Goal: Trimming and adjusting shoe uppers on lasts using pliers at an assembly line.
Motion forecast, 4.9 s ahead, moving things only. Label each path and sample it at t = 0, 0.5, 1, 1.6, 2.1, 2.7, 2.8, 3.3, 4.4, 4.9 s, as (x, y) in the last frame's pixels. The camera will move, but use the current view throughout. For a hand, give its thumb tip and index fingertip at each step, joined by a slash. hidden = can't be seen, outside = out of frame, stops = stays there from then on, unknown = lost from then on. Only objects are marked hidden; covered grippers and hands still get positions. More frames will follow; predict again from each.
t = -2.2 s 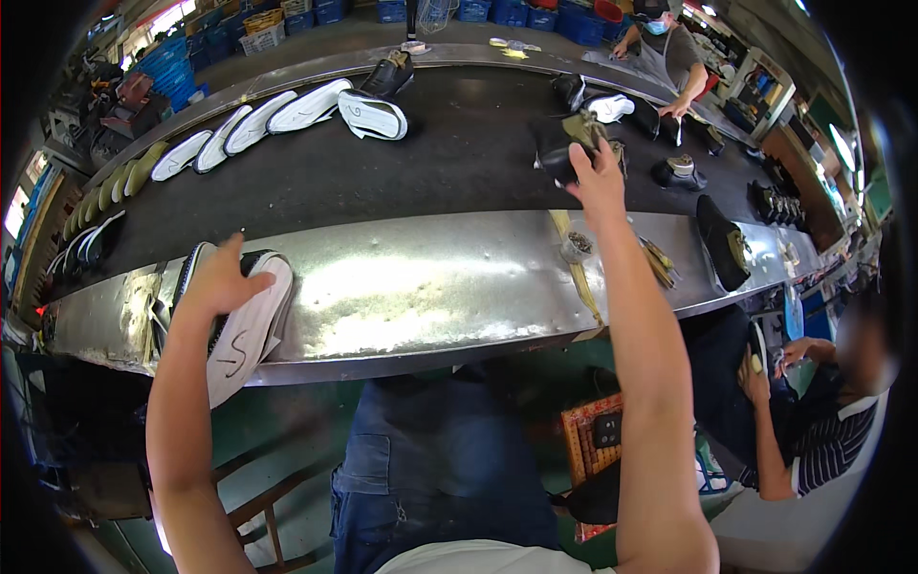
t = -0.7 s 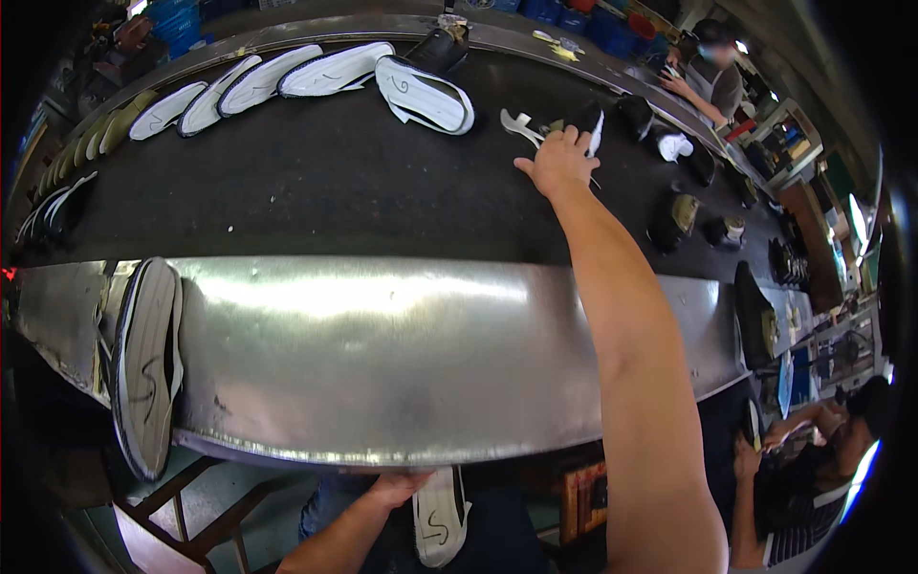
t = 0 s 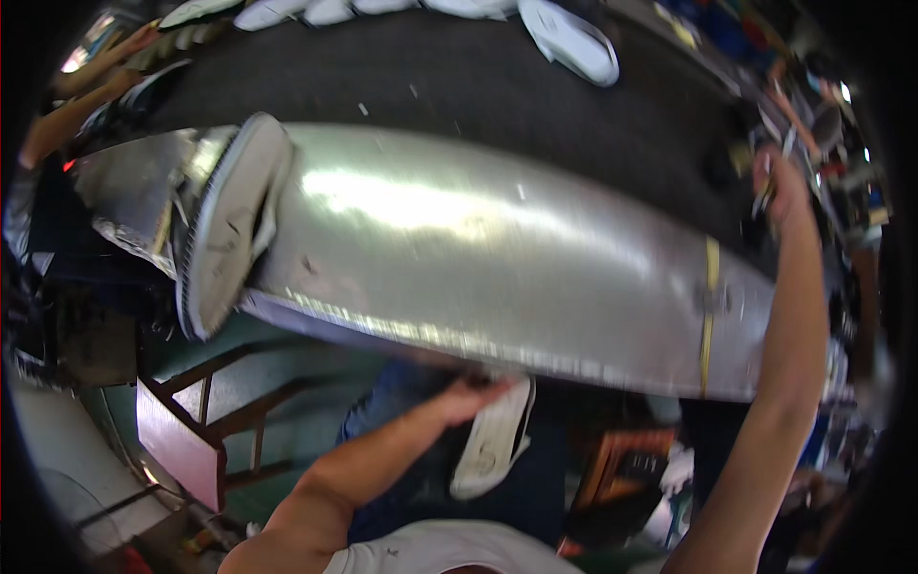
metal lasting pliers: (770, 179) (533, 550) (525, 559) (502, 527) (511, 516) (560, 516) (543, 537) (516, 541) (517, 529) (565, 535)
black shoe on last, white sole marked 5: (492, 438) (482, 534) (479, 551) (474, 531) (473, 526) (506, 509) (509, 507) (512, 502) (507, 505) (522, 550)
left hand: (507, 388)/(501, 364) (488, 511)/(497, 469) (487, 526)/(495, 494) (464, 499)/(481, 470) (456, 500)/(482, 461) (479, 534)/(488, 476) (478, 536)/(482, 481) (483, 502)/(482, 476) (481, 529)/(476, 484) (535, 551)/(552, 502)
right hand: (757, 145)/(755, 151) (529, 571)/(517, 555) (523, 565)/(513, 558) (508, 541)/(518, 529) (503, 536)/(520, 519) (538, 534)/(547, 526) (539, 552)/(548, 540) (524, 551)/(535, 544) (518, 536)/(530, 528) (550, 550)/(548, 537)

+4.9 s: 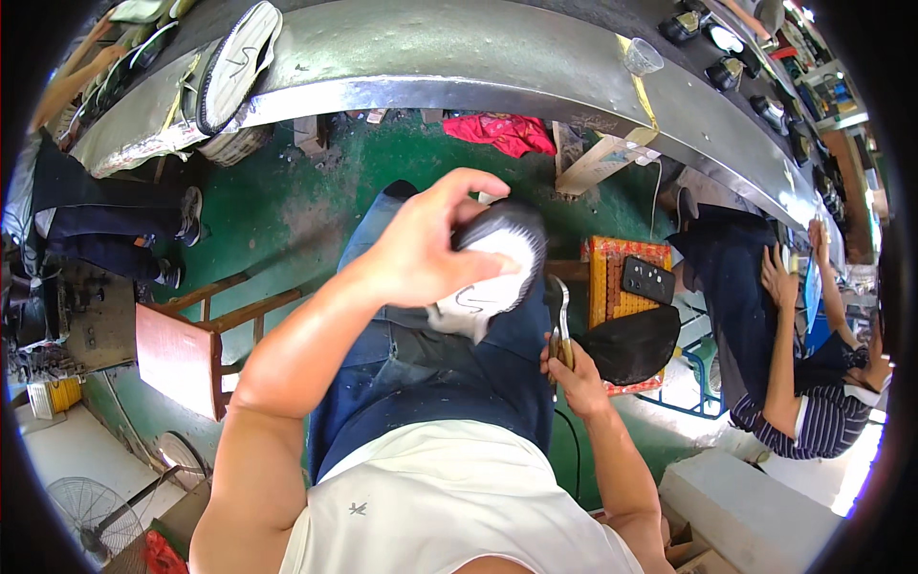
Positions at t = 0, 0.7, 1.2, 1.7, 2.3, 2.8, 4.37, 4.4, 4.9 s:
metal lasting pliers: (561, 327) (523, 315) (507, 321) (508, 328) (523, 281) (508, 343) (497, 329) (509, 315) (528, 306)
black shoe on last, white sole marked 5: (488, 270) (491, 312) (482, 304) (482, 302) (484, 305) (476, 308) (486, 316) (487, 309) (462, 102)
left hand: (501, 264)/(497, 193) (459, 296)/(460, 301) (483, 284)/(479, 261) (478, 294)/(491, 262) (480, 299)/(480, 257) (484, 301)/(480, 278) (465, 353)/(452, 297) (464, 353)/(451, 297) (388, 148)/(401, 121)
right hand: (551, 355)/(546, 344) (532, 346)/(543, 349) (513, 349)/(520, 333) (506, 340)/(494, 349) (531, 291)/(526, 313) (522, 370)/(532, 366) (509, 347)/(516, 349) (514, 334)/(518, 339) (540, 310)/(518, 325)

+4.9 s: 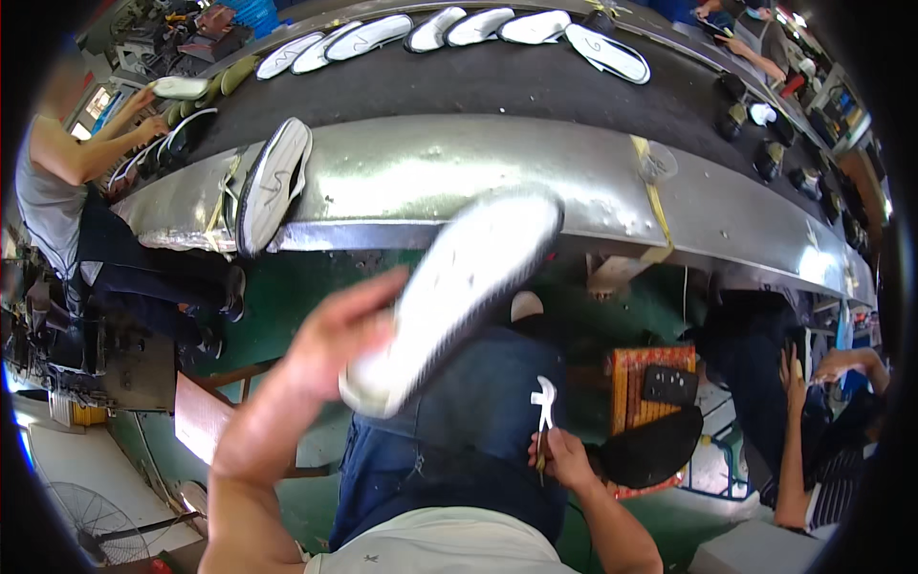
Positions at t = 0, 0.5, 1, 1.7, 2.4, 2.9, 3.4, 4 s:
metal lasting pliers: (545, 420) (559, 398) (546, 410) (494, 455) (495, 409) (493, 418) (524, 397) (546, 403)
black shoe on last, white sole marked 5: (450, 298) (464, 56) (456, 89) (456, 89) (456, 89) (456, 89) (456, 89) hidden
black shoe on last, white sole marked 5: (273, 184) (273, 184) (288, 219) (455, 436) (461, 426) (465, 425) (480, 414) (500, 422)
left hand: (399, 315)/(415, 273) (421, 102)/(430, 97) (294, 151)/(311, 142) (442, 414)/(451, 370) (452, 385)/(459, 354) (460, 377)/(467, 353) (445, 421)/(448, 386) (471, 451)/(488, 397)
right hand: (556, 426)/(536, 438) (567, 400)/(544, 419) (553, 415)/(534, 430) (490, 488)/(485, 472) (490, 437)/(495, 427) (506, 460)/(512, 452) (491, 437)/(515, 421) (550, 419)/(545, 423)

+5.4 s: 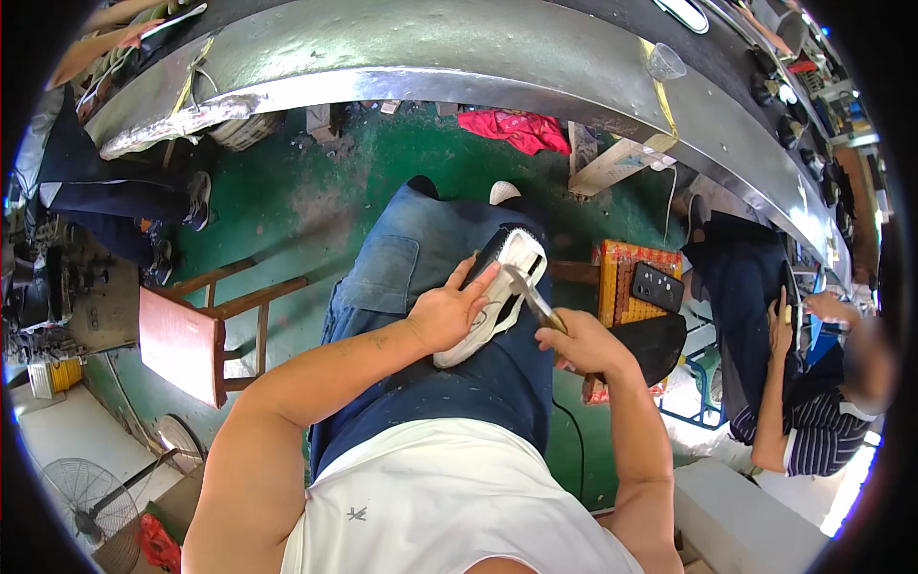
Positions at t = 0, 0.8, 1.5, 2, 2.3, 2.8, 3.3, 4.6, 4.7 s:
metal lasting pliers: (536, 303) (524, 310) (531, 327) (530, 318) (528, 317) (505, 315) (548, 308) (525, 341) (522, 322)
left hand: (483, 302)/(494, 265) (467, 351)/(459, 283) (474, 254)/(480, 263) (470, 279)/(474, 271) (471, 279)/(477, 272) (475, 273)/(467, 267) (500, 277)/(485, 265) (478, 336)/(456, 279) (478, 339)/(456, 276)
right hand: (535, 331)/(541, 337) (527, 337)/(531, 340) (538, 365)/(539, 341) (546, 352)/(554, 343) (545, 355)/(548, 343) (504, 341)/(514, 340) (543, 333)/(536, 335) (534, 368)/(537, 378) (522, 355)/(529, 355)

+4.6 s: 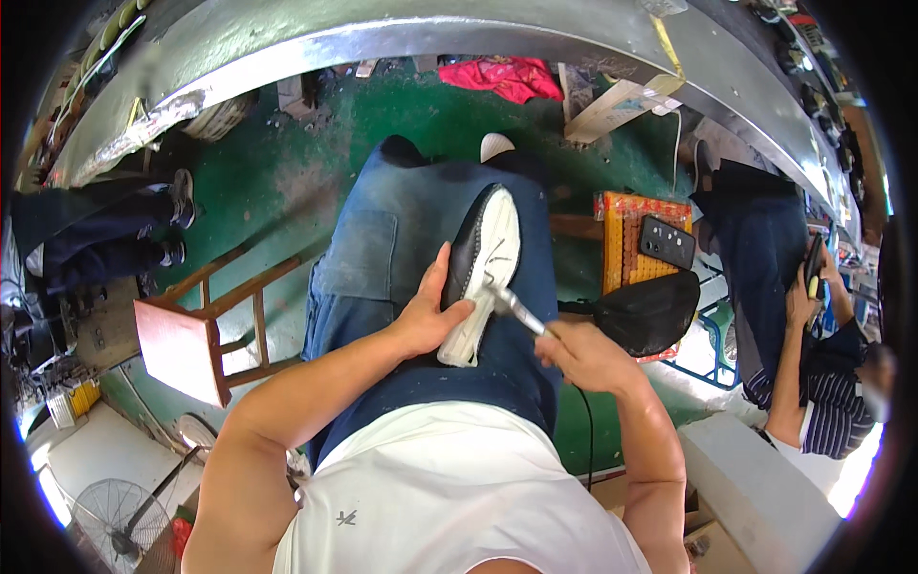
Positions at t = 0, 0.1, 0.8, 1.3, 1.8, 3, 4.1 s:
metal lasting pliers: (522, 313) (517, 292) (703, 177) (748, 85) (745, 105) (727, 83) (579, 243)
black shoe on last, white sole marked 5: (480, 276) (483, 277) (461, 150) outside outside stops
black shoe on last, white sole with squiggle mark: hidden hidden outside outside outside outside (400, 211)
black shoe on last, white sole with squiggle mark: hidden hidden outside outside outside outside (233, 7)
left hand: (471, 310)/(442, 249) (472, 312)/(442, 246) (407, 226)/(414, 131) outside outside unknown
right hand: (533, 343)/(538, 352) (519, 330)/(527, 326) (690, 210)/(691, 203) (743, 99)/(759, 101) (745, 119)/(759, 118) (728, 101)/(744, 99) (565, 291)/(556, 275)

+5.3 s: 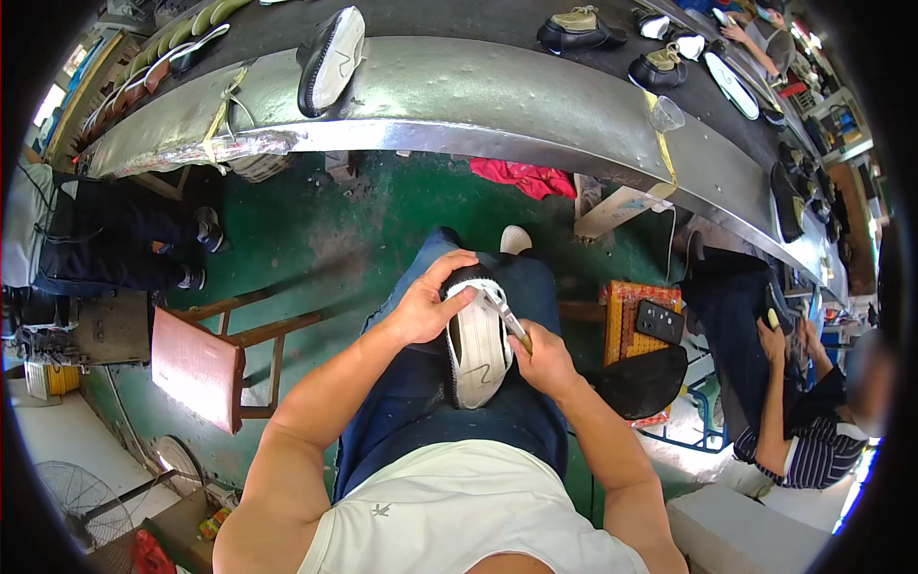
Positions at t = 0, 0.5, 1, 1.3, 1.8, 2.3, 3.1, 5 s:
metal lasting pliers: (509, 319) (521, 333) (531, 316) (550, 343) (535, 373) (530, 373) (546, 333) (523, 354)
black shoe on last, white sole with squiggle mark: (478, 337) (476, 337) (477, 336) (507, 342) (527, 350) (523, 336) (528, 336) (512, 334)
left hand: (469, 295)/(475, 262) (472, 293)/(474, 263) (454, 336)/(443, 294) (479, 363)/(484, 296) (494, 365)/(495, 326) (488, 334)/(486, 313) (499, 369)/(516, 330) (500, 320)/(499, 303)
right hand: (510, 340)/(516, 326) (528, 370)/(528, 365) (504, 351)/(518, 347) (534, 366)/(542, 363) (552, 397)/(557, 377) (541, 399)/(549, 383) (548, 348)/(559, 346) (525, 378)/(532, 379)

